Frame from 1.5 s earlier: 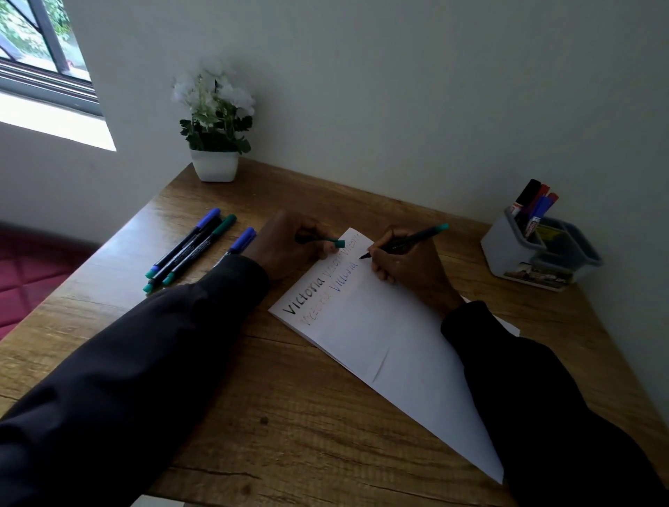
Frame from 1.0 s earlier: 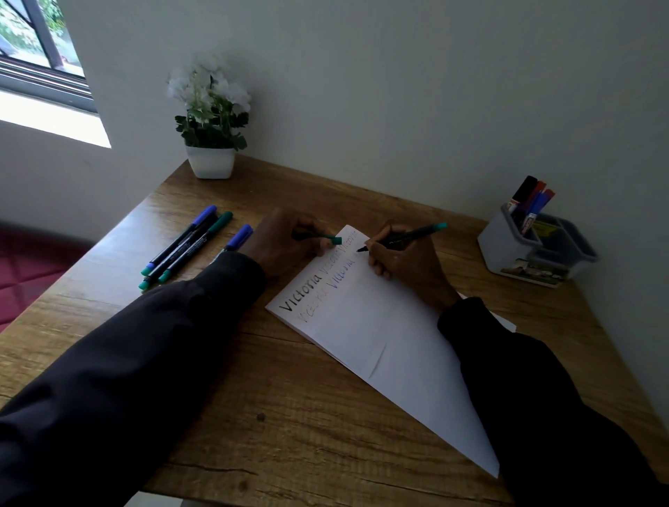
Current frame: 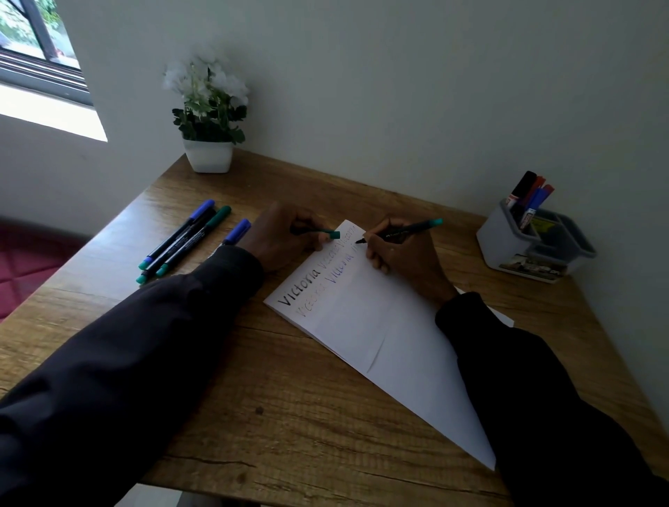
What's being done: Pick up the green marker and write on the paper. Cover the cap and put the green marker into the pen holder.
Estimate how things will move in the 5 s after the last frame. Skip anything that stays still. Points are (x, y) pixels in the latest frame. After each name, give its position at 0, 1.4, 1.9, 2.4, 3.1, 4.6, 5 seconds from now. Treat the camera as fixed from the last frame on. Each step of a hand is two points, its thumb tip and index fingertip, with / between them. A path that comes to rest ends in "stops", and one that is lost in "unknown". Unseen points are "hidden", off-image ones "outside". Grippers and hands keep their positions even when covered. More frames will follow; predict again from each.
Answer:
green marker with black barrel: (400, 231) (405, 229) (407, 229) (406, 227) (409, 227) (388, 223) (378, 221)
green marker cap: (324, 233) (325, 232) (324, 233) (324, 234) (325, 232) (323, 222) (334, 223)
right hand: (368, 235)/(369, 241) (373, 236)/(375, 241) (373, 235)/(377, 240) (375, 232)/(375, 239) (377, 230)/(379, 238) (371, 220)/(364, 219) (359, 220)/(355, 221)

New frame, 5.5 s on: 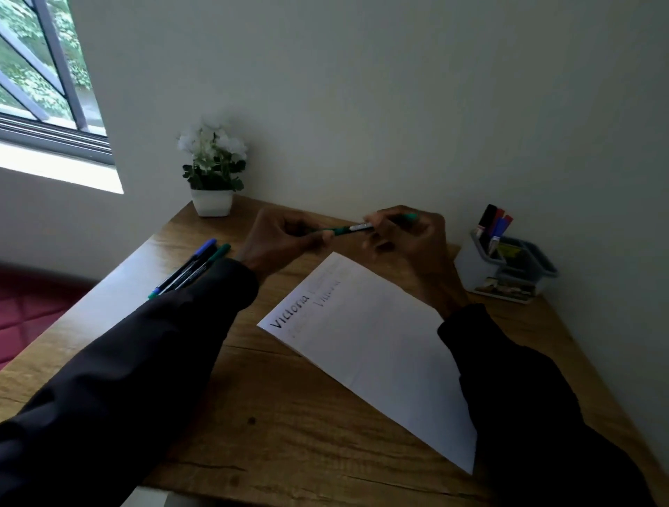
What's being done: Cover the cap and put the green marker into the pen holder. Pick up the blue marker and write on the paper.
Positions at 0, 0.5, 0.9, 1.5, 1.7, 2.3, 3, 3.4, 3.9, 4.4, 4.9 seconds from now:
green marker with black barrel: (366, 226) (418, 246) (531, 230) (506, 244) (503, 245) (498, 237) stops
green marker cap: (334, 231) (402, 224) (555, 211) (515, 231) (510, 234) (505, 226) stops
blue marker with black barrel: (222, 279) (222, 279) (222, 279) (222, 279) (222, 279) (222, 279) (222, 279) (222, 279) (277, 238) (368, 271) (374, 274)
blue marker cap: (236, 265) (236, 265) (236, 265) (236, 265) (236, 265) (236, 265) (236, 265) (236, 265) (290, 257) (329, 269) (308, 276)
left hand: (329, 236)/(327, 232) (377, 233)/(373, 234) (406, 243)/(405, 247) (392, 243)/(391, 247) (385, 245)/(385, 248) (345, 244)/(346, 245) (224, 250)/(229, 249) (153, 258)/(161, 254) (201, 250)/(207, 246) (314, 275)/(323, 267) (292, 280)/(298, 277)
right hand: (372, 218)/(369, 221) (414, 246)/(417, 243) (532, 226)/(534, 230) (494, 247)/(506, 254) (489, 249)/(506, 251) (514, 233)/(532, 223) (322, 265)/(322, 261) (243, 274)/(226, 268) (287, 246)/(271, 242) (347, 246)/(338, 267) (351, 252)/(322, 272)

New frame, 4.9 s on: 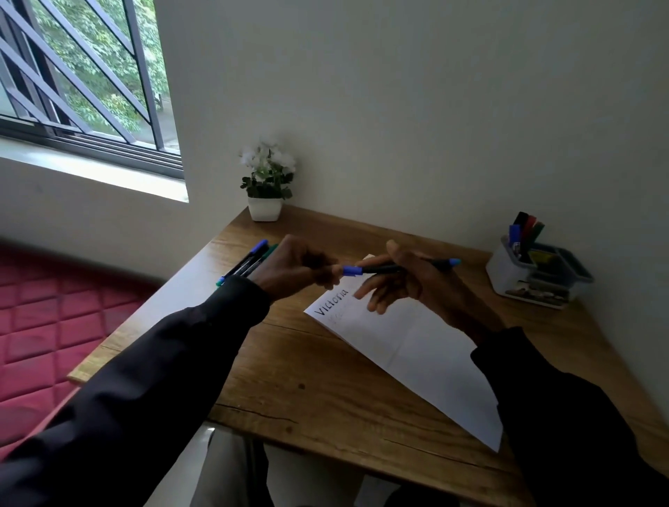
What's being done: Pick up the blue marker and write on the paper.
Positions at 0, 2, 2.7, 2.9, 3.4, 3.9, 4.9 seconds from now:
blue marker with black barrel: (408, 267) (389, 314) (389, 311) (392, 311) (393, 310) stops
blue marker cap: (348, 271) (339, 286) stops
left hand: (335, 272)/(340, 270) (332, 284)/(336, 283) stops
right hand: (388, 247)/(361, 265) (358, 321)/(360, 326) (359, 317)/(360, 320) (360, 314)/(362, 318) (360, 312)/(364, 318) (362, 311)/(366, 317) (366, 308)/(369, 313)

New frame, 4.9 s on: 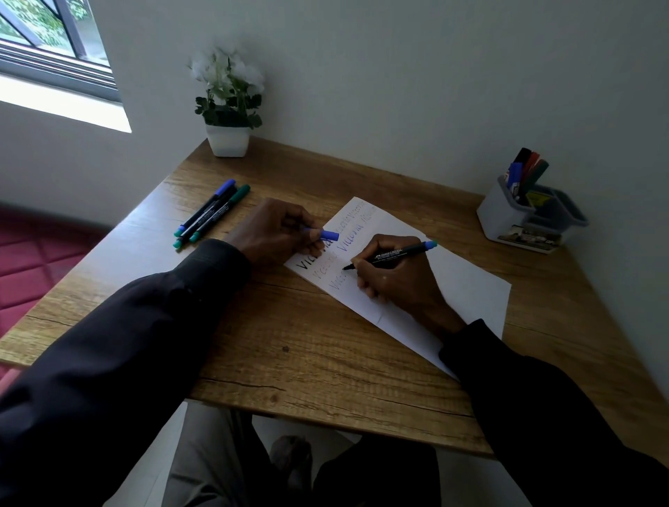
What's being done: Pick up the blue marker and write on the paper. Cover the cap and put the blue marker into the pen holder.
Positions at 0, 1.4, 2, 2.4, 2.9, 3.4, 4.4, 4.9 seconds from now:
blue marker with black barrel: (390, 256) (394, 252) (413, 237) (409, 231) (398, 229) (430, 204) (565, 166) (541, 180)
blue marker cap: (324, 234) (323, 234) (325, 232) (326, 223) (353, 224) (392, 199) (586, 142) (550, 166)
left hand: (317, 233)/(320, 233) (316, 232)/(321, 233) (317, 231)/(322, 232) (315, 228)/(321, 227) (338, 227)/(347, 225) (386, 203)/(388, 199) unknown
right hand: (355, 259)/(359, 263) (358, 253)/(361, 258) (384, 230)/(375, 233) (388, 222)/(375, 224) (382, 221)/(375, 224) (457, 190)/(426, 200) (556, 163)/(556, 175) (532, 194)/(539, 191)

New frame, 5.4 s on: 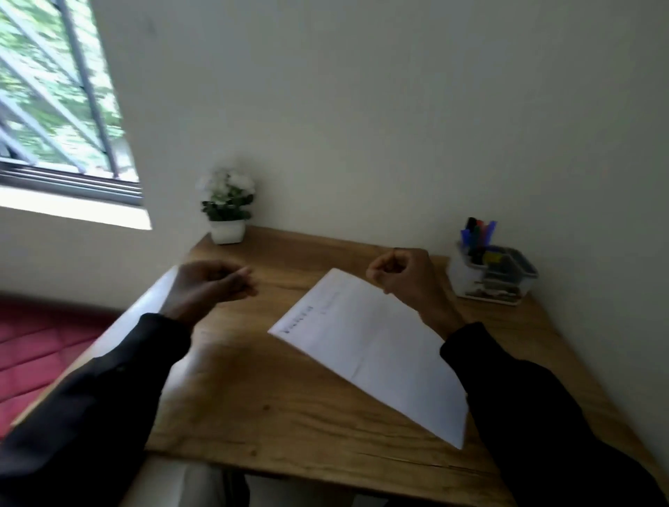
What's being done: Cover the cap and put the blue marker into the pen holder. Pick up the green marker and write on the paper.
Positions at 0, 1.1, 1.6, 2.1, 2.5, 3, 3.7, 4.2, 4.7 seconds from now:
green marker with black barrel: hidden (225, 301) (260, 248) (319, 264) (373, 257) (368, 296) (368, 302) (367, 301) (371, 298)
green marker cap: hidden hidden (259, 273) (291, 275) (274, 275) (304, 290) stops
left hand: (253, 271)/(256, 273) (172, 290)/(174, 289) (212, 281)/(213, 272) (281, 282)/(286, 277) (270, 278)/(274, 280) (303, 290)/(306, 295) (301, 294)/(306, 294) stops
right hand: (371, 274)/(374, 273) (240, 292)/(229, 287) (264, 258)/(258, 254) (300, 252)/(293, 272) (353, 253)/(333, 267) (341, 304)/(341, 304) (337, 313)/(340, 314) (339, 310)/(340, 312) (342, 308)/(344, 312)

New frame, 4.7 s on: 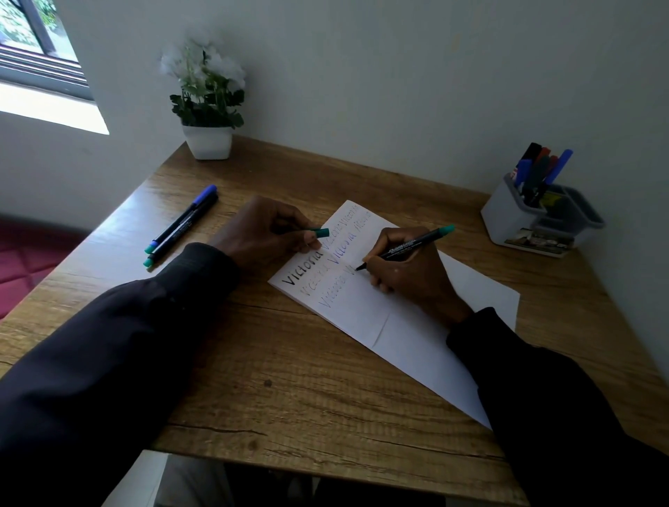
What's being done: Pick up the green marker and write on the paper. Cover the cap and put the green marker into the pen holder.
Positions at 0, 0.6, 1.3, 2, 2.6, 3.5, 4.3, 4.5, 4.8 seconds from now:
green marker with black barrel: (406, 248) (406, 247) (407, 245) (411, 239) (408, 239) (414, 235) (424, 223) (429, 212) (424, 223)
green marker cap: (314, 233) (314, 234) (315, 234) (314, 234) (314, 234) (314, 233) (314, 231) (312, 219) (325, 219)
left hand: (311, 237)/(316, 234) (311, 237)/(316, 236) (313, 238)/(316, 235) (312, 237)/(317, 235) (313, 237)/(318, 237) (314, 237)/(318, 235) (310, 236)/(317, 237) (306, 227)/(314, 224) (320, 230)/(325, 223)
right hand: (363, 256)/(366, 261) (365, 253)/(371, 259) (365, 248)/(370, 255) (371, 242)/(374, 248) (371, 240)/(374, 247) (373, 240)/(378, 245) (392, 217)/(381, 219) (403, 209)/(397, 210) (404, 214)/(391, 215)

